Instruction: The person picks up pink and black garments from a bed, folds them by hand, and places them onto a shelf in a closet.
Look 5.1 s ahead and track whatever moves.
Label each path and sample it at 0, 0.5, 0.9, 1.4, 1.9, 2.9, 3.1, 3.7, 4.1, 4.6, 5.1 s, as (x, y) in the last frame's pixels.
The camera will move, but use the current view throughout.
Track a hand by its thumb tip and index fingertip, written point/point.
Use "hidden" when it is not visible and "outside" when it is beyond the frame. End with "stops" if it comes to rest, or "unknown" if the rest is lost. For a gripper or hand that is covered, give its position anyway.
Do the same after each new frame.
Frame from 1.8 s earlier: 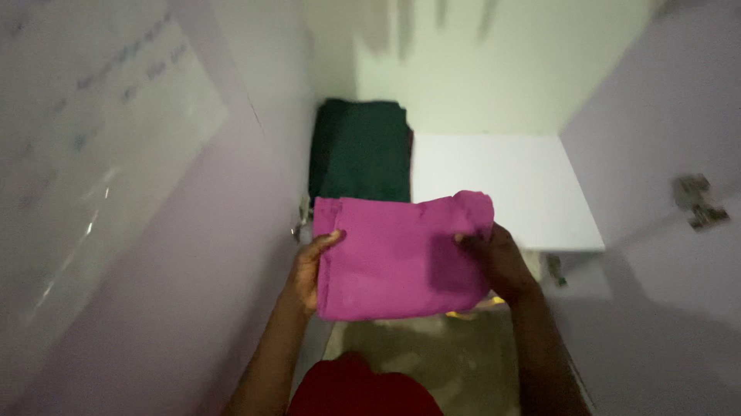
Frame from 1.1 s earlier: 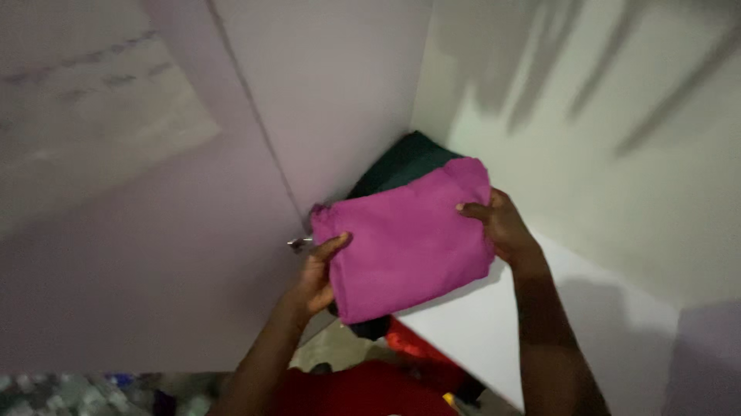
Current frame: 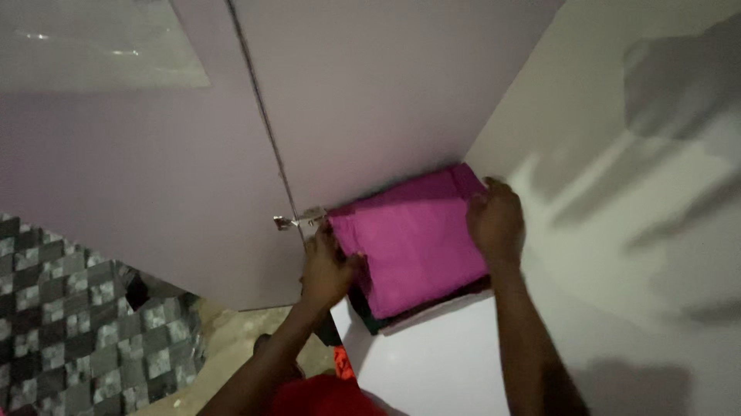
folded pink garment: (415, 240) (423, 252) (426, 240) (422, 233) (425, 224) (425, 224) (425, 224) (425, 224) hidden hidden hidden
left hand: (362, 254)/(336, 227) (407, 276)/(382, 221) (402, 295)/(380, 218) (406, 299)/(390, 230) (359, 272)/(339, 237) outside outside unknown
right hand: (477, 200)/(489, 181) (423, 198)/(427, 189) (419, 250)/(449, 219) (403, 272)/(429, 244) (400, 307)/(408, 281) outside outside outside outside outside outside

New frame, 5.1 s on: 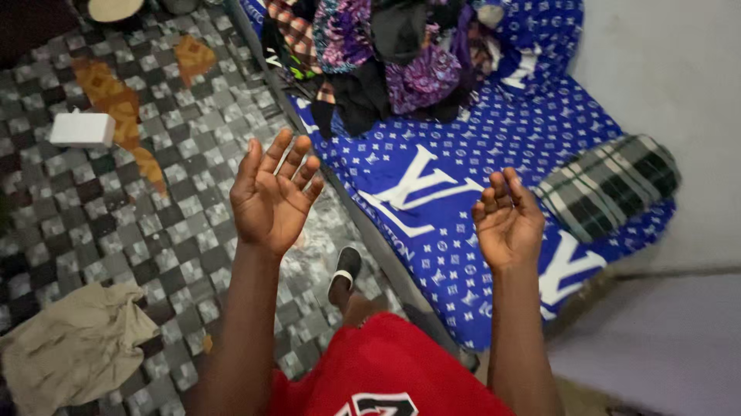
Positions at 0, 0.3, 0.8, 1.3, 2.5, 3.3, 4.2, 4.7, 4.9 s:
black shirt: hidden outside outside outside outside outside (431, 31) (384, 18) (364, 16)
bunch of purple patterned and dark gray clothes: (411, 49) (411, 49) (411, 49) (398, 33) outside outside stops
left hand: (246, 147)/(283, 136) (247, 42)/(281, 35) outside outside outside outside outside outside outside
right hand: (517, 183)/(510, 173) (490, 101)/(483, 91) (450, 13)/(444, 9) outside outside outside (397, 9)/(426, 4) outside outside

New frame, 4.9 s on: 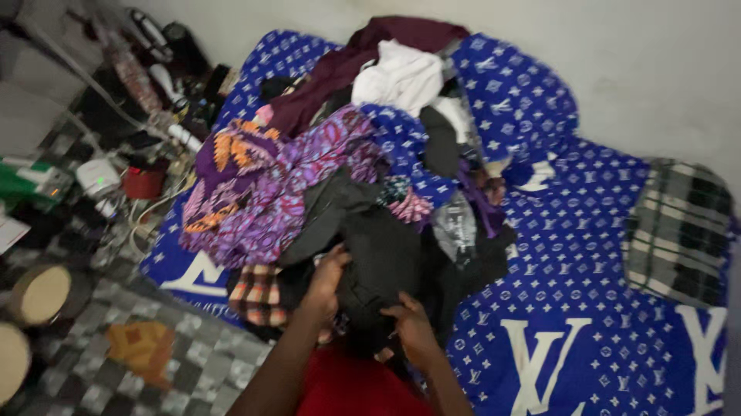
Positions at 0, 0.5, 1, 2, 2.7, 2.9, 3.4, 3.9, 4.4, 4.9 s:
black shirt: (380, 263) (353, 253) outside outside outside outside outside outside outside outside
left hand: (350, 251)/(360, 242) (302, 255)/(311, 232) (346, 409)/(353, 375) outside outside outside outside outside outside outside
right hand: (393, 309)/(384, 288) (408, 320)/(404, 319) (481, 317)/(471, 289) outside outside outside outside outside outside outside

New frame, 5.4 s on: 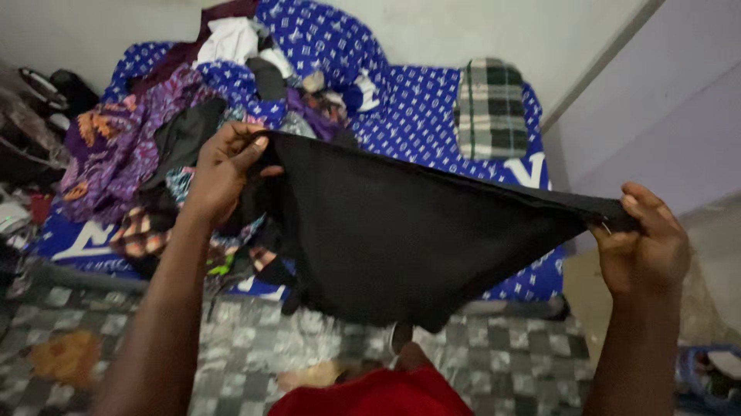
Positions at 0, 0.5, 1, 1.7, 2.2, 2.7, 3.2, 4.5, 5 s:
black shirt: (399, 237) (501, 46) (522, 30) (436, 172) (428, 202) (438, 163) (436, 158) (438, 175) (423, 183)
left hand: (264, 139)/(265, 135) outside (361, 37)/(352, 40) (362, 238)/(358, 238) (365, 275)/(368, 266) (412, 148)/(408, 141) (400, 145)/(393, 129) (491, 178)/(480, 163) (447, 172)/(437, 173)
right hand: (631, 204)/(629, 192) outside (667, 74)/(662, 72) (518, 246)/(522, 250) (485, 252)/(495, 257) (479, 158)/(497, 150) (499, 152)/(510, 153) (466, 231)/(465, 215) (443, 243)/(447, 244)

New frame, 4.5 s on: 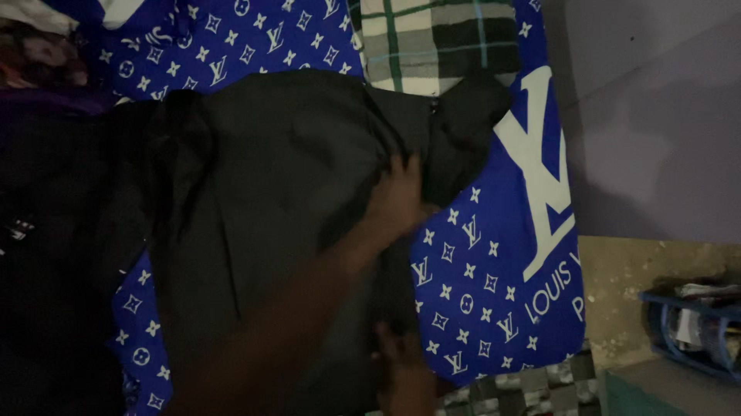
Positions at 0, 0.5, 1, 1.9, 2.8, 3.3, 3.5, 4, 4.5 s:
black shirt: (301, 237) (269, 262) (267, 269) (267, 291) (270, 238) (252, 211) (248, 200) (253, 205) (240, 238)
left hand: (437, 209)/(409, 159) (323, 222)/(305, 206) (346, 406)/(337, 411) outside (271, 174)/(265, 169) (235, 163)/(237, 145) (201, 170)/(186, 150) (242, 195)/(236, 185) (281, 321)/(280, 302)
right hand: (387, 371)/(382, 317) (338, 414)/(352, 392) (390, 392)/(405, 378) outside (367, 243)/(381, 239) (369, 159)/(375, 160) (367, 153)/(378, 155) (349, 98)/(359, 99) (342, 183)/(358, 186)

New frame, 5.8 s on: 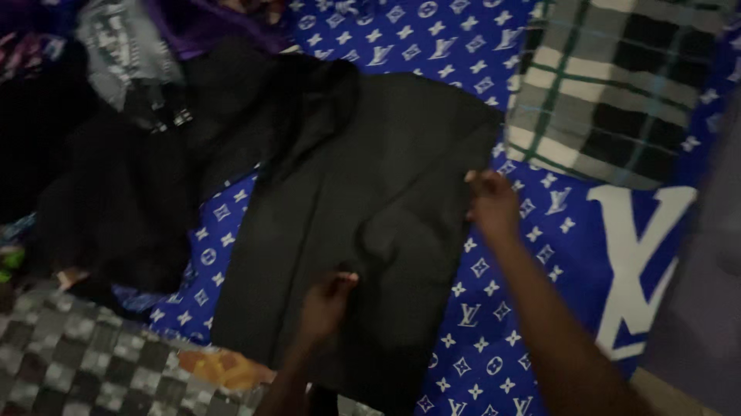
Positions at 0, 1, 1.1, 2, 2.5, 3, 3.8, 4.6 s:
black shirt: (353, 231) (339, 233) (339, 233) (252, 251) (241, 241) (215, 213) (264, 245) (273, 228)
left hand: (356, 281)/(347, 278) (364, 296)/(355, 254) (358, 308)/(348, 265) (198, 244)/(198, 222) (199, 290)/(198, 265) (175, 338)/(182, 314) (202, 329)/(198, 316) (213, 365)/(199, 340)
right hand: (469, 178)/(474, 185) (456, 202)/(481, 182) (427, 250)/(448, 229) (386, 354)/(396, 340) (183, 143)/(226, 116) (261, 104)/(249, 100) (303, 284)/(304, 296) (255, 362)/(271, 339)

